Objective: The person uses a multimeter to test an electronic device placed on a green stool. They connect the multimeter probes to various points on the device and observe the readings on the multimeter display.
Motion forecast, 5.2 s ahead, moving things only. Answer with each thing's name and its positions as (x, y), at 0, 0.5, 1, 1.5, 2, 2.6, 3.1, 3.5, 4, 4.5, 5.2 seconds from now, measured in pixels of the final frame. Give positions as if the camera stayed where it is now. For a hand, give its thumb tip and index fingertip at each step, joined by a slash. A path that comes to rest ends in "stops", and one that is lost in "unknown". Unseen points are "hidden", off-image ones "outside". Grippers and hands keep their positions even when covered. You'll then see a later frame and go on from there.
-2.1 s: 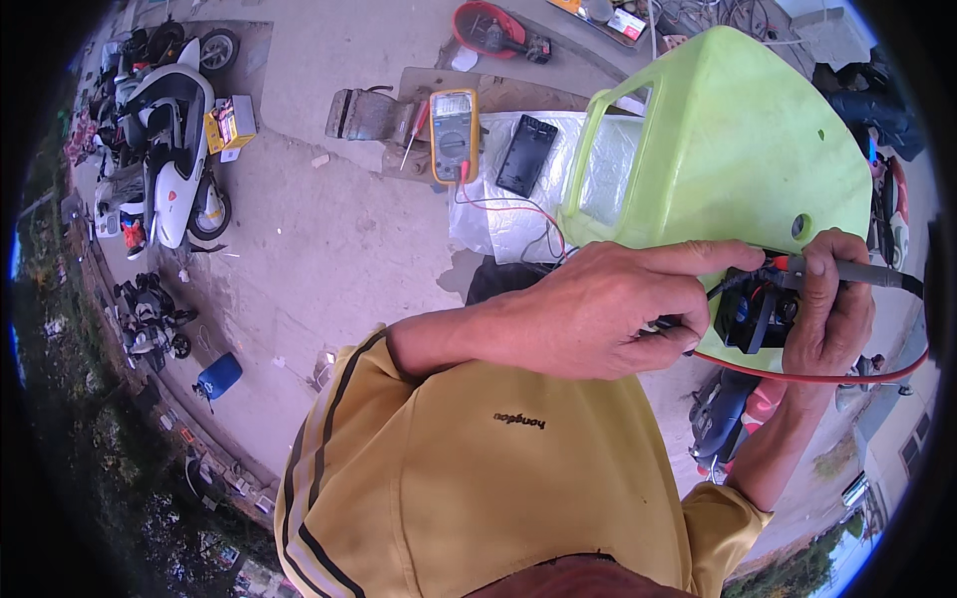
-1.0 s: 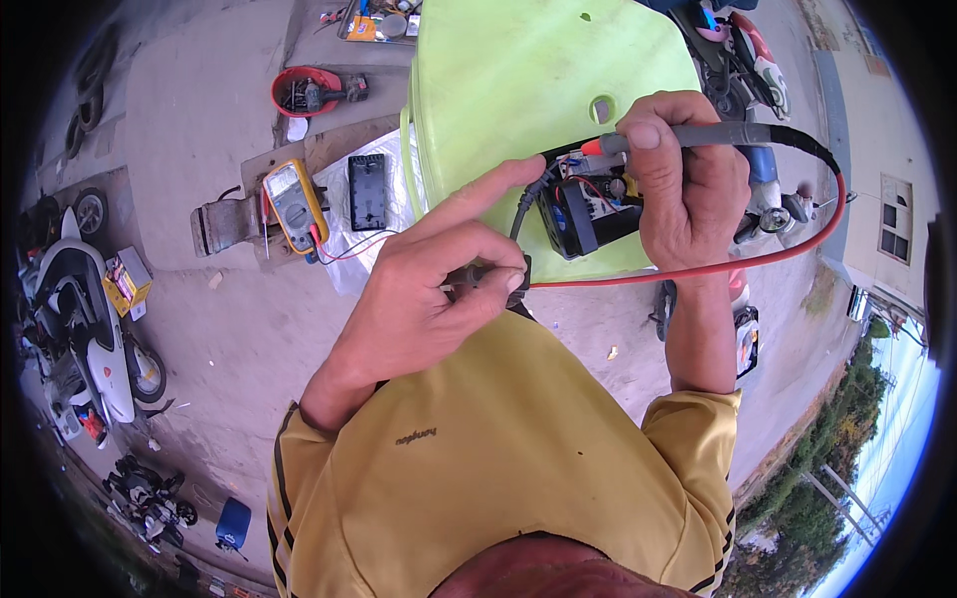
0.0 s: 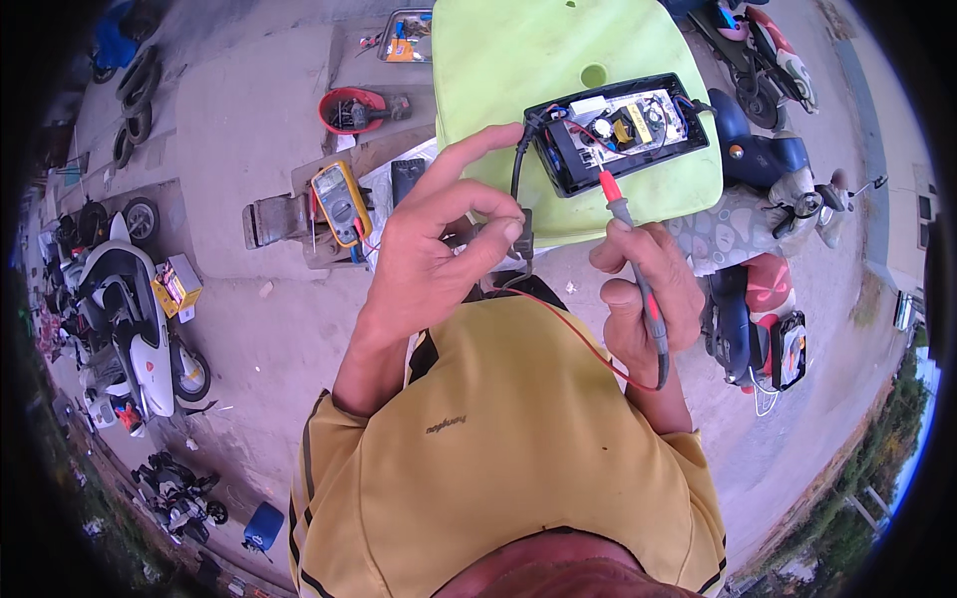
red and grey multimeter probe: (632, 254) (674, 75) (671, 67) (547, 280) (527, 284) (503, 315) (643, 277) (646, 58) (611, 59) (616, 63) (626, 63)
black power plug with cord: (517, 236) (520, 232) (519, 234) (447, 276) (414, 343) (418, 334) (452, 313) (480, 281) (491, 267) stops
black multimeter probe: (469, 227) (465, 230) (461, 234) hidden hidden (449, 302) hidden hidden hidden hidden hidden
left hand: (513, 228)/(512, 222) (511, 226)/(510, 219) (510, 229)/(510, 217) (400, 284)/(401, 261) (358, 353)/(366, 328) (376, 303)/(396, 310) (416, 297)/(426, 289) (448, 270)/(451, 262) (464, 257)/(468, 252) (468, 257)/(473, 248) (474, 257)/(475, 246)
right hand: (596, 267)/(615, 222) (620, 64)/(630, 74) (628, 54)/(622, 52) (506, 316)/(519, 267) (489, 304)/(494, 289) (488, 327)/(478, 331) (583, 283)/(593, 228) (611, 51)/(609, 66) (571, 61)/(583, 83) (578, 66)/(587, 79) (583, 65)/(588, 72)

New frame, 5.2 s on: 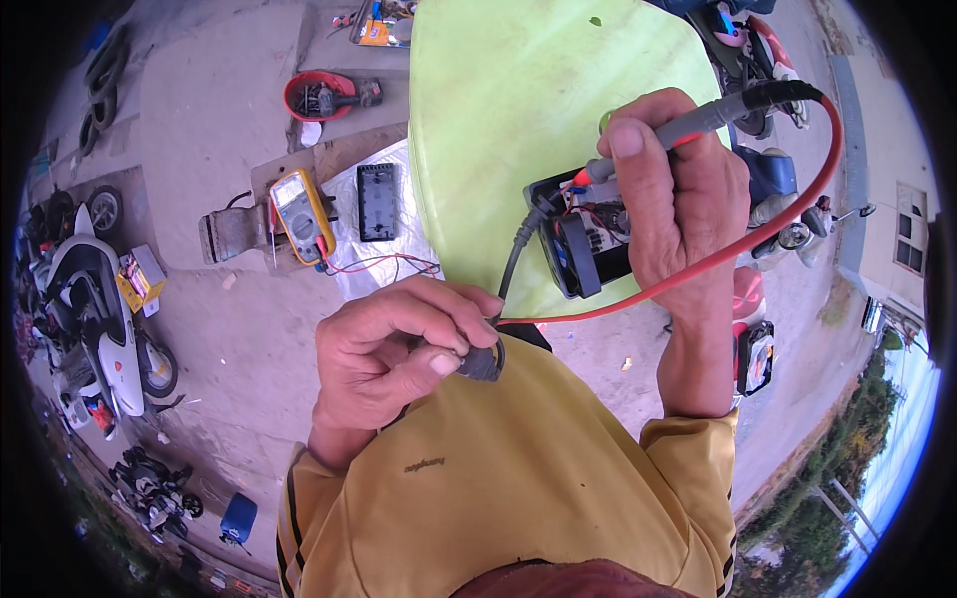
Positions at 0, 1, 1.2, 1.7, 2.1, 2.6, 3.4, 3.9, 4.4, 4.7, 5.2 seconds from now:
red and grey multimeter probe: (670, 135) (673, 122) (675, 118) (624, 391) (550, 373) (566, 365) (537, 355) (727, 331) (684, 137) (693, 208) (660, 182)
black power plug with cord: (478, 362) (496, 348) (499, 345) (476, 371) (496, 366) (510, 342) (486, 346) (501, 353) (502, 340) stops
black multimeter probe: hidden (441, 328) (445, 323) (438, 369) (433, 404) (429, 411) hidden hidden hidden hidden hidden
left hand: (457, 355)/(459, 344) (490, 325)/(495, 319) (486, 320)/(493, 315) (439, 344)/(453, 339) (438, 358)/(459, 338) (432, 351)/(452, 325) (450, 338)/(457, 329) (461, 341)/(467, 335) (465, 329)/(468, 321) (466, 337)/(467, 326) (464, 338)/(463, 323)
right hand: (615, 128)/(618, 134) (648, 106)/(637, 127) (651, 96)/(638, 115) (569, 389)/(594, 337) (493, 375)/(517, 361) (512, 371)/(531, 338) (488, 359)/(506, 342) (690, 354)/(713, 273) (661, 135)/(653, 144) (657, 199)/(646, 198) (616, 200)/(631, 200)

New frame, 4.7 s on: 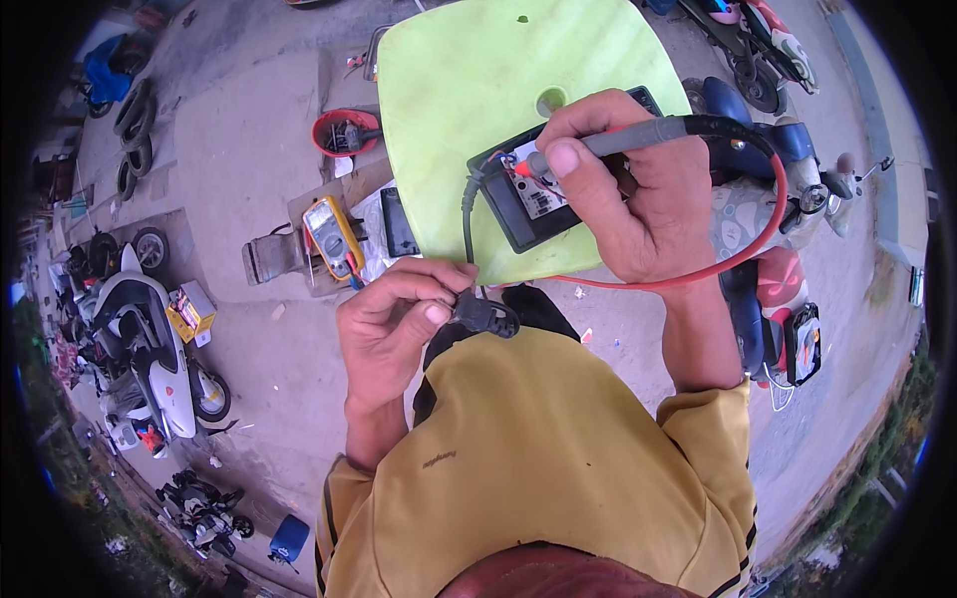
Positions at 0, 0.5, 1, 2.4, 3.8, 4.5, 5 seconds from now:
red and grey multimeter probe: (606, 144) (579, 133) (559, 140) (557, 79) (573, 87) (552, 79) (540, 79)
left hand: (447, 308)/(447, 298) (444, 308)/(442, 295) (441, 304)/(445, 294) (447, 309)/(450, 301) (476, 301)/(477, 297) (459, 300)/(465, 292) (454, 298)/(460, 289)
right hand: (560, 143)/(561, 147) (539, 157)/(557, 156) (525, 160)/(545, 152) (505, 100)/(534, 114) (529, 94)/(550, 106) (509, 101)/(530, 103) (496, 104)/(525, 105)

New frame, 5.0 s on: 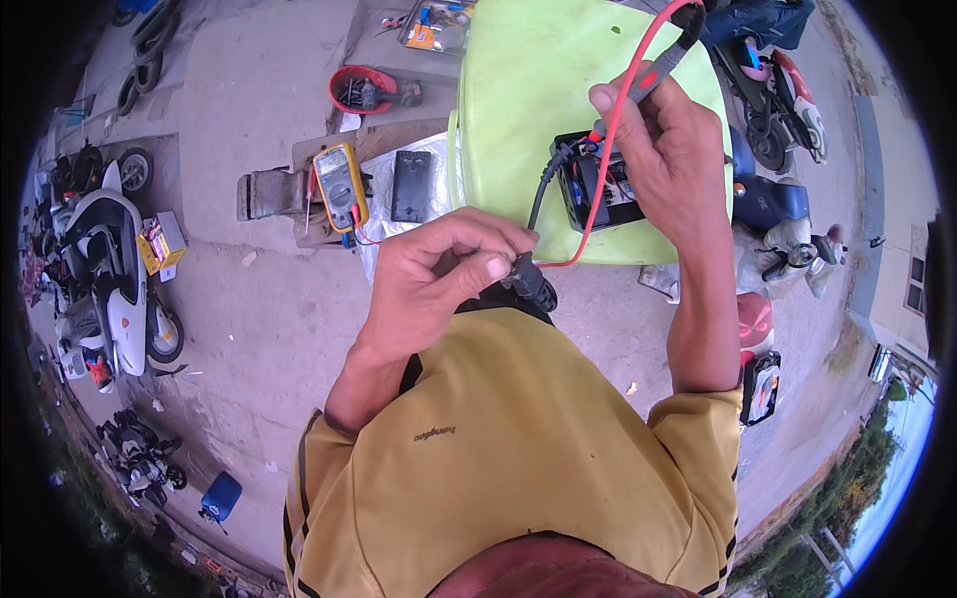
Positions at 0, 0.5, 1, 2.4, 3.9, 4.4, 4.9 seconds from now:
red and grey multimeter probe: (639, 87) (638, 81) (630, 65) (643, 70) (641, 67) (730, 278) (562, 317)
black power plug with cord: (528, 280) (531, 276) (352, 230) (286, 266) (480, 318) (481, 310) (526, 302)
black multimeter probe: hidden hidden (359, 291) (313, 301) (440, 339) (442, 344) (446, 350)
left hand: (501, 262)/(506, 255) (500, 254)/(506, 248) (309, 235)/(325, 221) (282, 286)/(273, 283) (464, 321)/(464, 319) (456, 308)/(458, 299) (461, 310)/(463, 294)
right hand: (597, 94)/(614, 104) (599, 89)/(612, 96) (592, 84)/(607, 90) (600, 77)/(614, 85) (602, 78)/(612, 83) (664, 260)/(674, 216) (516, 328)/(526, 286)

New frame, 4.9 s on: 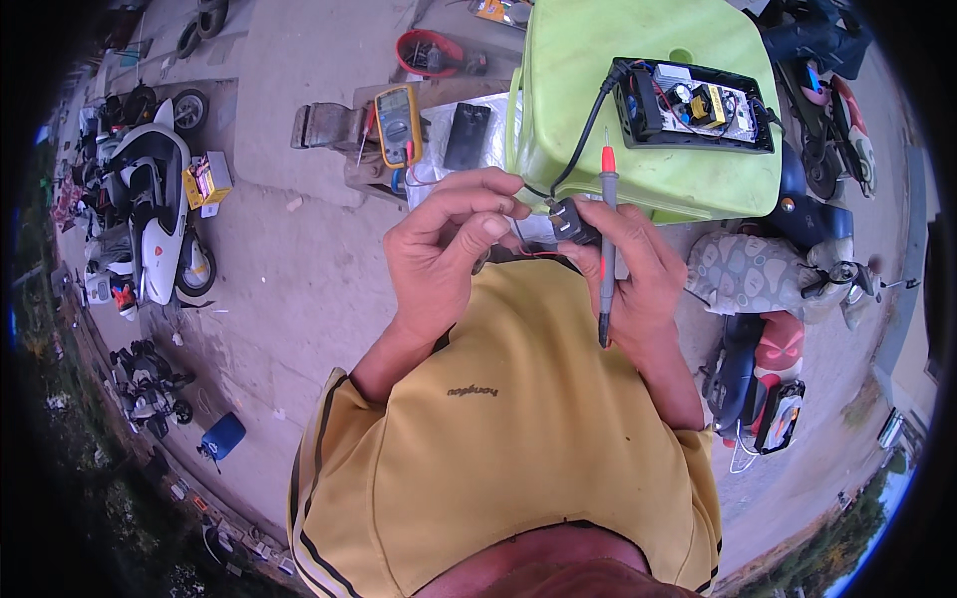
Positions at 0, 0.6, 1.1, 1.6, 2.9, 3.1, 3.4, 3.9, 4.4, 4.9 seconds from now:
red and grey multimeter probe: (607, 244) (594, 258) (728, 100) (693, 81) (687, 179) (684, 177) (688, 175) (706, 146) (720, 136) (712, 139)
black power plug with cord: (571, 223) (530, 259) (517, 250) (514, 239) (515, 209) (514, 209) (512, 210) (452, 207) (461, 321) (459, 367)
black multimeter probe: (481, 259) hidden hidden hidden hidden hidden hidden (443, 233) hidden hidden
left hand: (504, 219)/(508, 201) (502, 241)/(507, 231) (493, 233)/(498, 227) (490, 222)/(491, 215) (493, 195)/(495, 187) (491, 193)/(496, 186) (489, 194)/(491, 185) (427, 171)/(440, 175) (456, 290)/(464, 282) (455, 325)/(454, 316)
right hand: (557, 253)/(574, 201) (563, 276)/(575, 208) (698, 79)/(704, 100) (668, 74)/(682, 85) (666, 157)/(695, 148) (662, 155)/(692, 146) (664, 150)/(693, 140) (680, 117)/(690, 116) (683, 106)/(691, 108) (679, 109)/(689, 115)

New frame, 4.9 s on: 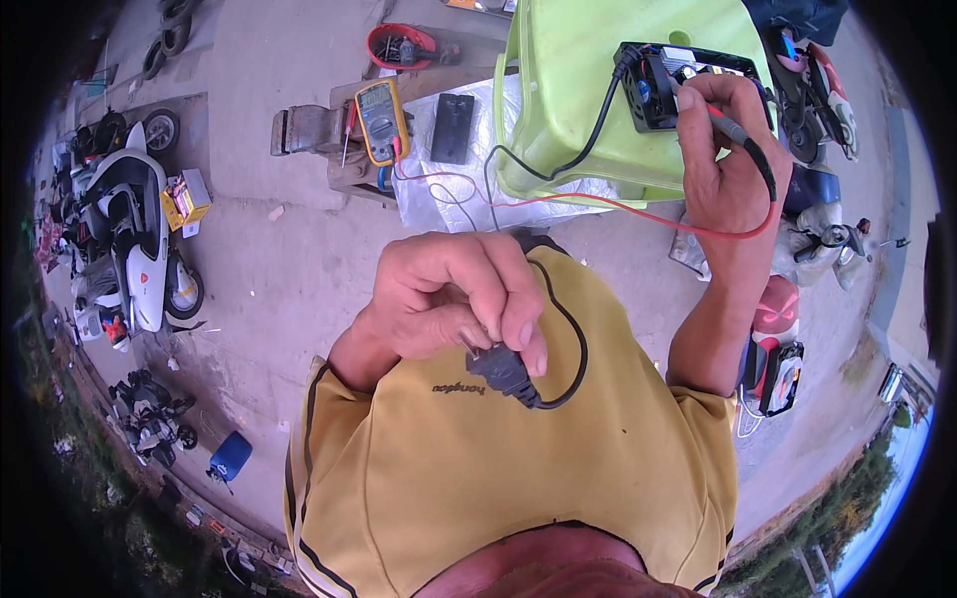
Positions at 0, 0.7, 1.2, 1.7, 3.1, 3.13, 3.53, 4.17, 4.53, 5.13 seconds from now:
red and grey multimeter probe: (722, 121) (707, 114) (712, 115) (711, 114) (650, 227) (652, 225) (608, 223) (644, 278) (660, 283) (713, 261)
black power plug with cord: (501, 369) hidden hidden (466, 108) hidden hidden hidden hidden hidden hidden
black charger output cable: (757, 106) (757, 106) (757, 106) (757, 106) (757, 106) (757, 106) (757, 106) (653, 82) (651, 73) (760, 192)
left hand: (492, 327)/(489, 318) (438, 158)/(440, 149) (420, 207)/(422, 205) (450, 95)/(446, 87) (611, 272)/(620, 244) (612, 268)/(619, 244) (611, 272)/(607, 267) (675, 285)/(662, 293) (684, 294)/(670, 295) (738, 277)/(743, 250)
right hand: (689, 92)/(698, 98) (684, 96)/(692, 98) (686, 92)/(695, 98) (689, 91)/(696, 95) (620, 254)/(643, 198) (622, 257)/(641, 200) (695, 204)/(692, 193) (691, 143)/(686, 138) (681, 130)/(671, 130) (775, 200)/(782, 189)

